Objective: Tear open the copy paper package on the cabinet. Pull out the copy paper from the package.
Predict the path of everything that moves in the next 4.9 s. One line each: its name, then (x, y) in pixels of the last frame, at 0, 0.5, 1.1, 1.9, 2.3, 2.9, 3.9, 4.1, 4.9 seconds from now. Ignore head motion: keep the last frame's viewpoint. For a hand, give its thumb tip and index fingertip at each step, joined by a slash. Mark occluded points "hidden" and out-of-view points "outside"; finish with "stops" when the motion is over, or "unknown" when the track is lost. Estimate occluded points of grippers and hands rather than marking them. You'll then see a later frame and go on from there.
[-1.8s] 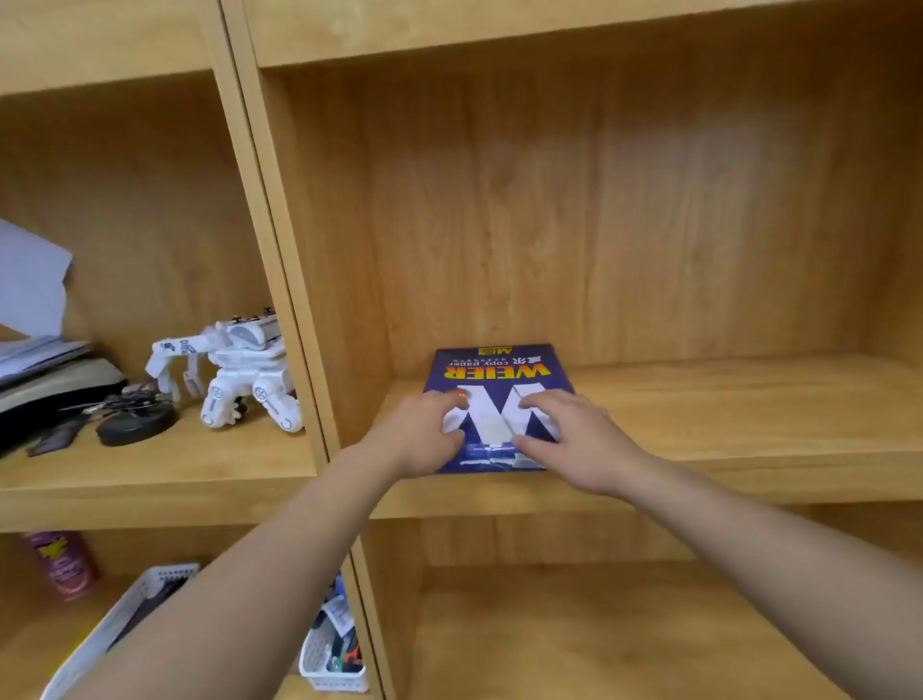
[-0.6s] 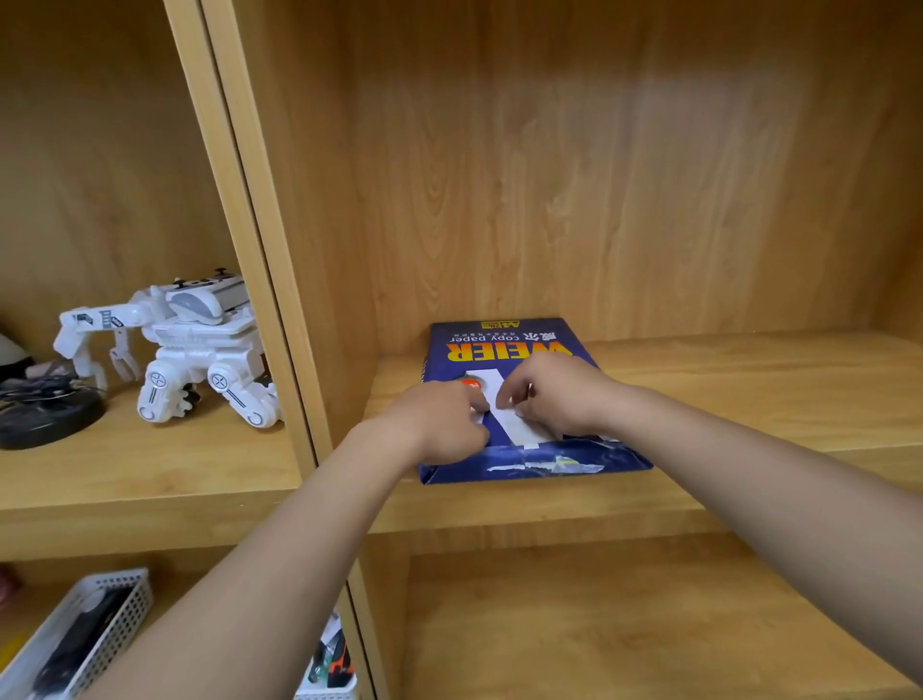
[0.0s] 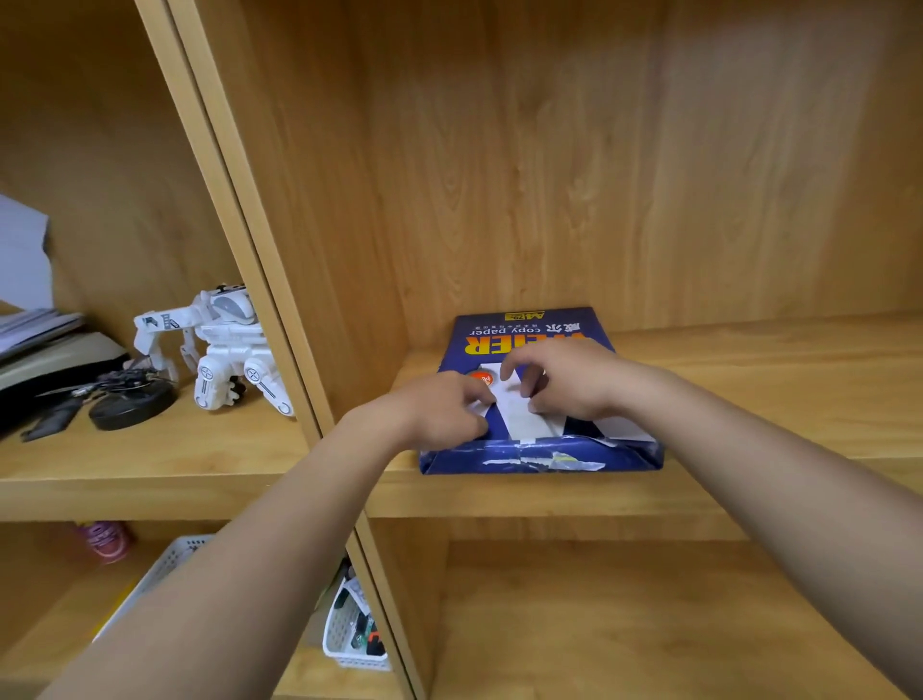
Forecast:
blue copy paper package: (534, 380) (530, 380) (529, 381) (524, 383) (522, 383) (532, 395) (513, 398) (506, 399) (516, 394)
left hand: (481, 420)/(498, 402) (483, 421)/(497, 397) (479, 419)/(495, 396) (480, 417)/(494, 395) (481, 417)/(495, 393) (489, 421)/(493, 401) (477, 502)/(458, 440) (437, 491)/(431, 433) (438, 484)/(445, 437)
right hand: (535, 402)/(507, 388) (520, 390)/(518, 405) (530, 379)/(530, 386) (530, 402)/(537, 417) (550, 425)/(554, 441) (566, 657)/(551, 595) (626, 478)/(670, 418) (620, 485)/(672, 429) (619, 491)/(665, 428)

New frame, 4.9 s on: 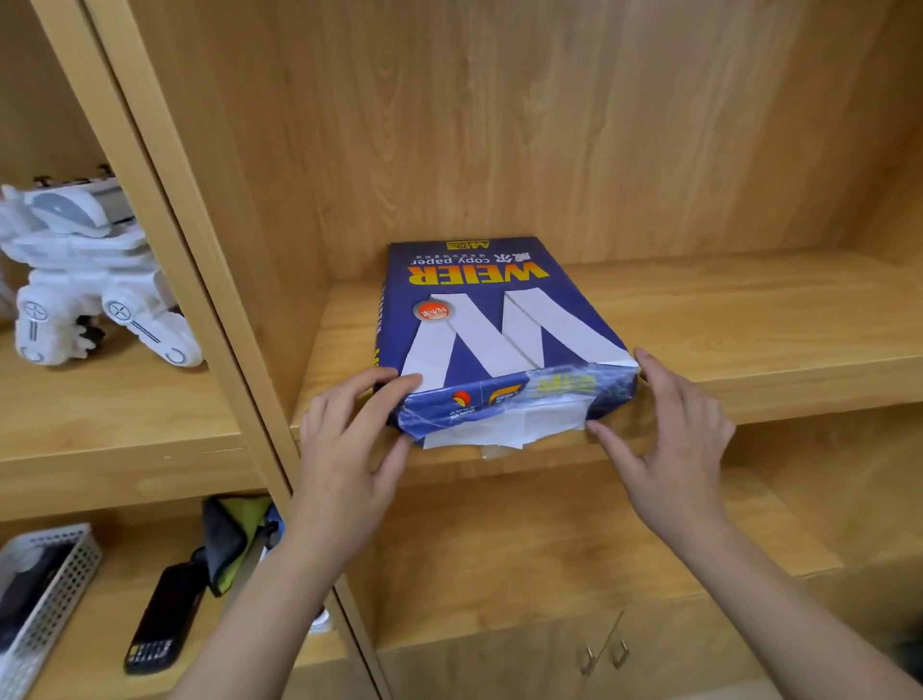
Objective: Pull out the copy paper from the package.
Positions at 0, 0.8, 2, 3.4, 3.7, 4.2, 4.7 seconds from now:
blue copy paper package: (487, 325) (529, 325) (509, 328) (538, 323) (528, 322) (532, 324) (536, 319)
left hand: (403, 432)/(409, 378) (422, 404)/(422, 386) (502, 449)/(496, 446) (424, 357)/(442, 351) (414, 411)/(436, 374) (437, 412)/(451, 376) (466, 363)/(486, 335)
right hand: (593, 420)/(638, 354) (624, 399)/(628, 345) (622, 488)/(599, 463) (610, 344)/(612, 330) (620, 385)/(587, 359) (622, 388)/(594, 365) (579, 363)/(556, 367)

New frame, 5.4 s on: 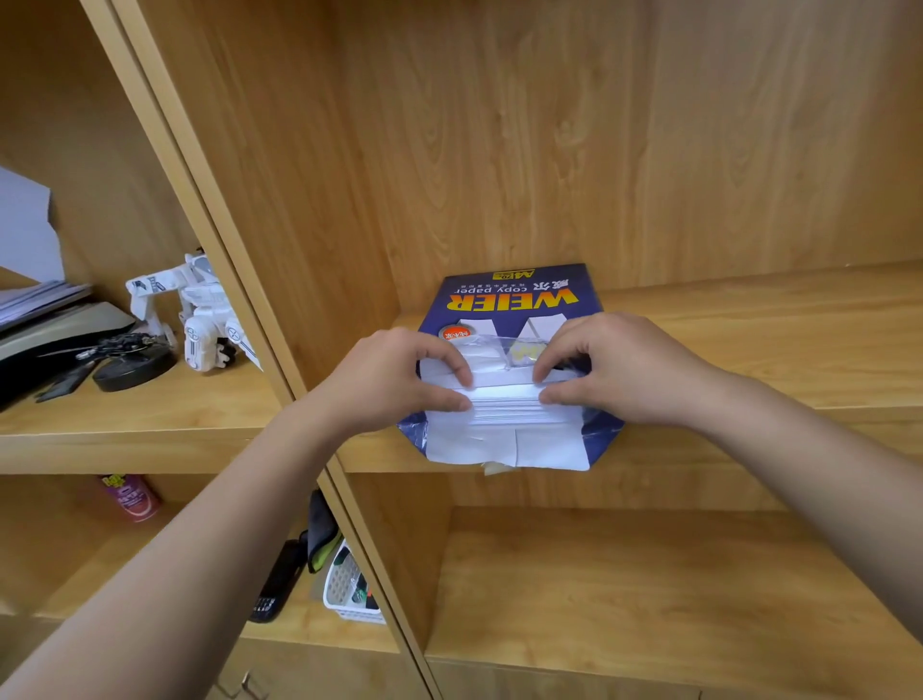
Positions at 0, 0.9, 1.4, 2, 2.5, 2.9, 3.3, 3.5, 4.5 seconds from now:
blue copy paper package: (513, 343) (513, 344) (514, 342) (531, 341) (541, 344) (549, 341) (553, 343) (558, 344) (539, 334)
white sheet of copy paper: hidden hidden hidden hidden (469, 396) (465, 410) (465, 434) (473, 462) (411, 555)
left hand: (475, 403)/(469, 384) (483, 385)/(468, 385) (480, 372)/(467, 383) (445, 397)/(450, 365) (434, 406)/(404, 336) (411, 424)/(412, 351) (418, 430)/(424, 370) (418, 420)/(432, 383) (388, 492)/(410, 476)
right hand: (538, 392)/(533, 379) (544, 373)/(538, 387) (508, 376)/(510, 385) (498, 382)/(490, 385) (519, 407)/(513, 413) (522, 427)/(515, 429) (516, 472)/(507, 470) (517, 514)/(508, 510) outside

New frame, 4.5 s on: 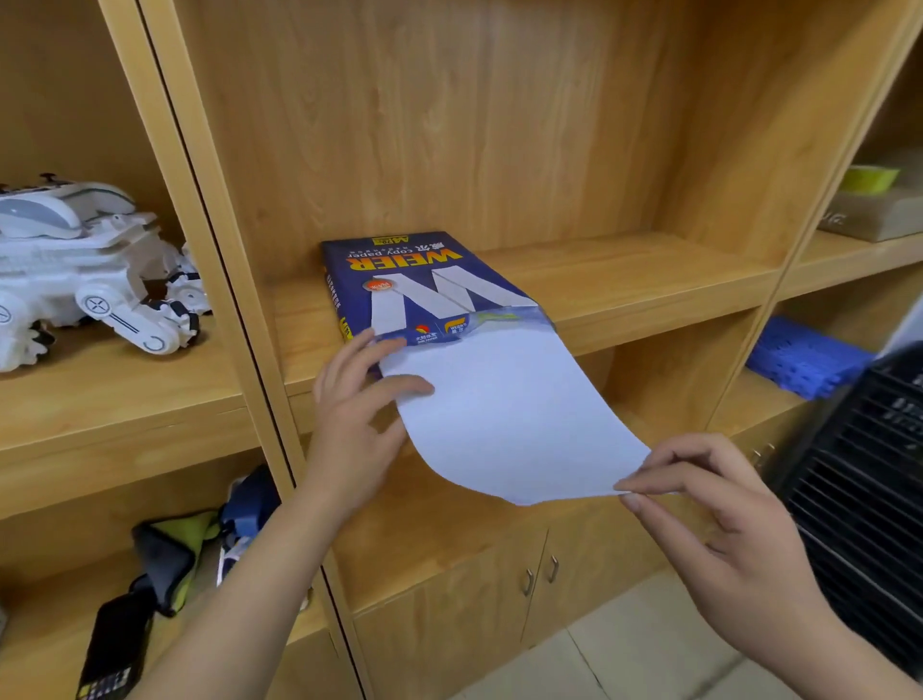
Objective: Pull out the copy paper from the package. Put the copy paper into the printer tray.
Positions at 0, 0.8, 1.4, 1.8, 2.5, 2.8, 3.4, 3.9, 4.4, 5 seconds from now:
white sheet of copy paper: (505, 407) (548, 693) (720, 600) outside outside outside hidden hidden hidden hidden
left hand: (420, 402)/(426, 389) (457, 673)/(479, 657) (635, 614)/(631, 591) outside/(839, 665) outside outside outside unknown
right hand: (630, 501)/(618, 494) (660, 609)/(656, 604) (846, 699)/(820, 665) outside outside outside unknown

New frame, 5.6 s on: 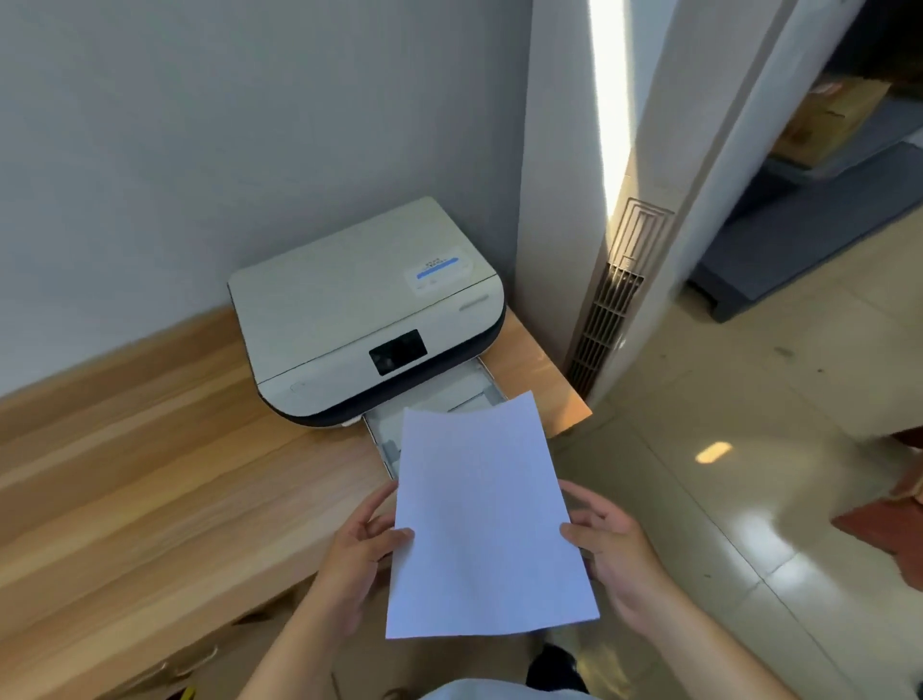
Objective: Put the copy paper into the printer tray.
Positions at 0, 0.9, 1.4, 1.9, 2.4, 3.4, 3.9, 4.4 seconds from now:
white sheet of copy paper: (482, 515) (504, 519) (481, 478) (462, 447) (458, 441) (447, 424) stops
left hand: (412, 537)/(405, 485) (482, 617)/(451, 567) (457, 565)/(430, 525) (430, 521)/(410, 492) (426, 518)/(406, 492) (425, 554)/(426, 518) stops
right hand: (561, 534)/(553, 488) (594, 533)/(576, 511) (577, 519)/(571, 513) (520, 499)/(519, 506) (513, 501)/(511, 499) (492, 479)/(493, 472) (492, 504)/(477, 467) (477, 523)/(444, 483)

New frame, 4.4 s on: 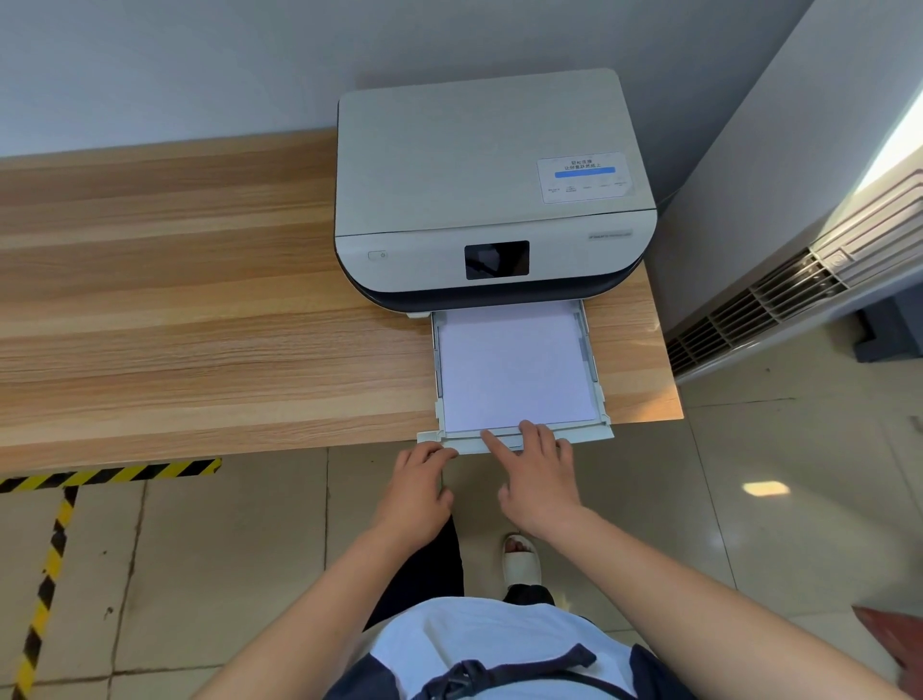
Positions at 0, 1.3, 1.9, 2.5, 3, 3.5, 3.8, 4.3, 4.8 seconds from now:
white sheet of copy paper: (513, 359) (515, 360) (515, 360) (515, 360) (515, 360) (515, 360) (516, 358) (506, 324) hidden
grey printer paper tray: (515, 375) (515, 375) (515, 371) (515, 373) (516, 374) (516, 374) (517, 371) (507, 331) (485, 313)
left hand: (442, 485)/(455, 447) (423, 414)/(430, 395) (423, 343)/(439, 351) (422, 344)/(434, 351) (397, 410)/(408, 402) (401, 443)/(410, 445) (409, 430)/(419, 439) (401, 348)/(419, 363) (400, 302)/(415, 320)
right hand: (506, 479)/(488, 423) (588, 400)/(582, 381) (598, 347)/(579, 343) (594, 334)/(579, 341) (630, 392)/(621, 388) (633, 422)/(612, 426) (642, 406)/(607, 417) (600, 325)/(574, 344) (589, 269)/(561, 292)

